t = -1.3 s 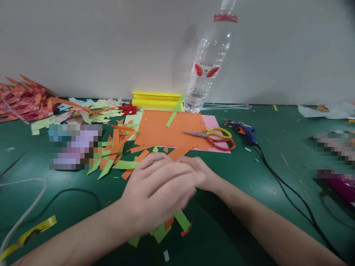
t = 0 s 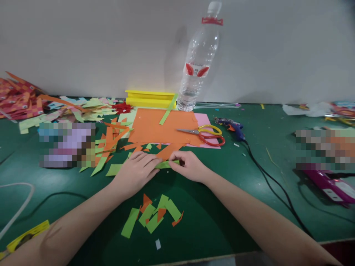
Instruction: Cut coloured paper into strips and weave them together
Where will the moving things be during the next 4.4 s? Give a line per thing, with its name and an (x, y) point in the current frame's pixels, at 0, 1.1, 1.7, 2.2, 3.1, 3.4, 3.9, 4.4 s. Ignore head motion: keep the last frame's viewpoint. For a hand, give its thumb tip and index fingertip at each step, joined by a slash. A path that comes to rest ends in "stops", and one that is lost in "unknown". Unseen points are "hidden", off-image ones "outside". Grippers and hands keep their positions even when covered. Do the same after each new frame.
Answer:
long green paper strip: (163, 165) (179, 155) (188, 157) (197, 170) (201, 164) (203, 165) (207, 173) (206, 172)
left hand: (159, 168)/(161, 162) (153, 163)/(157, 152) (155, 163)/(153, 155) (158, 167)/(160, 164) (158, 166)/(159, 171) (159, 168)/(159, 173) (159, 171)/(161, 174) (162, 170)/(160, 176)
right hand: (170, 164)/(173, 168) (175, 155)/(176, 151) (171, 157)/(173, 161) (162, 174)/(164, 167) (164, 166)/(166, 169) (164, 169)/(166, 172) stops

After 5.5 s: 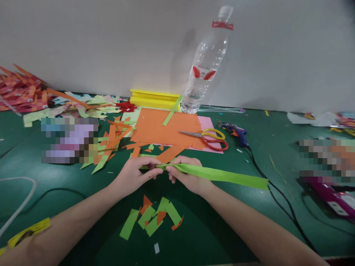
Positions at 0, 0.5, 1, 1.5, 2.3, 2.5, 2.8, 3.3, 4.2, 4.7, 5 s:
long green paper strip: (210, 174) (212, 175) (217, 182) (220, 191) (199, 157) (192, 153) (190, 151) (193, 146) (169, 141) (174, 136) (174, 137)
left hand: (162, 169)/(162, 169) (161, 172)/(160, 178) (163, 174)/(160, 179) (163, 175)/(159, 181) (157, 164)/(151, 173) (154, 161)/(148, 169) (154, 160)/(148, 169) (157, 162)/(150, 172) (160, 162)/(154, 170) (166, 154)/(160, 168) (167, 161)/(161, 171)
right hand: (166, 168)/(170, 174) (165, 172)/(165, 172) (164, 171)/(165, 176) (165, 174)/(169, 179) (169, 161)/(173, 171) (172, 156)/(177, 167) (173, 155)/(176, 161) (175, 151)/(179, 157) (158, 149)/(161, 153) (167, 144)/(165, 146) (167, 146)/(167, 148)

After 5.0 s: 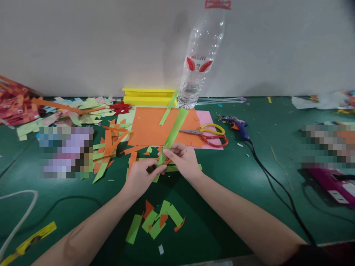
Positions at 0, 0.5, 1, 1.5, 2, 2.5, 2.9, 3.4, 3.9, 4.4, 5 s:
long green paper strip: (171, 140) (174, 145) (176, 143) (173, 143) (173, 144) (171, 145) (173, 145) (172, 145) (170, 149) (170, 153) (169, 155)
left hand: (165, 166)/(161, 175) (165, 168)/(164, 177) (167, 168)/(166, 178) (171, 168)/(167, 179) (169, 169)/(164, 179) (170, 172)/(170, 181) (170, 171)/(166, 182) (168, 169)/(168, 181) (167, 168)/(165, 179) stops

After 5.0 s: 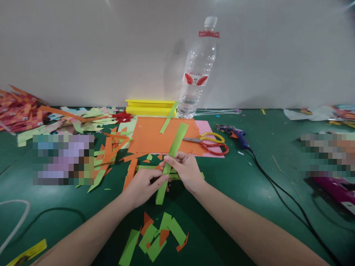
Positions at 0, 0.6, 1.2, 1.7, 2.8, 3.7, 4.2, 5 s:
long green paper strip: (170, 161) (170, 164) (170, 167) (171, 170) (176, 178) (176, 184) (177, 187) (177, 189)
left hand: (168, 176)/(165, 190) (169, 177)/(167, 192) (170, 180)/(168, 195) (171, 181)/(168, 198) (179, 199)/(175, 211) (179, 208)/(155, 209) (178, 211)/(154, 212) (180, 213)/(156, 217)
right hand: (165, 156)/(166, 163) (167, 153)/(167, 161) (171, 150)/(169, 158) (169, 151)/(170, 159) (177, 144)/(175, 149) (177, 146)/(174, 150) (177, 147)/(176, 153) (180, 143)/(180, 148)

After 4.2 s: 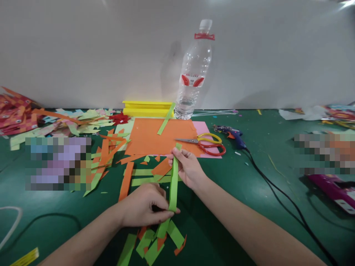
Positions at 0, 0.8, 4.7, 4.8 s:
left hand: (175, 213)/(151, 215) (177, 216)/(153, 220) (159, 193)/(179, 162) (167, 180)/(180, 164)
right hand: (173, 149)/(173, 154) (176, 144)/(177, 150) (183, 167)/(191, 174) (183, 169)/(190, 174)

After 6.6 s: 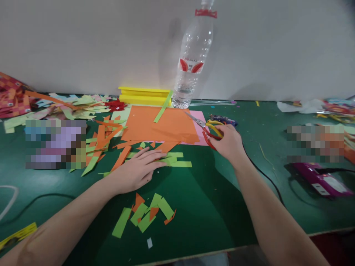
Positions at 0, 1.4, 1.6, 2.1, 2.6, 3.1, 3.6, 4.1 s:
scissors with red and yellow handles: (207, 128) (199, 149) (199, 148) (206, 138) stops
narrow green paper strip: (171, 155) (171, 155) (171, 155) (171, 155) (171, 155) (152, 158) (151, 153) (154, 153)
left hand: (149, 169)/(166, 167) (153, 162)/(163, 161) (158, 169)/(166, 161) (158, 168)/(163, 156) (159, 161)/(159, 164) (151, 151)/(150, 151) (150, 149)/(148, 154) (151, 151)/(147, 157)
right hand: (210, 137)/(211, 130) (205, 158)/(197, 147) (205, 155)/(196, 144) (203, 143)/(205, 134) (177, 157)/(177, 148) (159, 159)/(160, 162) (156, 153)/(156, 156) (158, 153)/(161, 158)

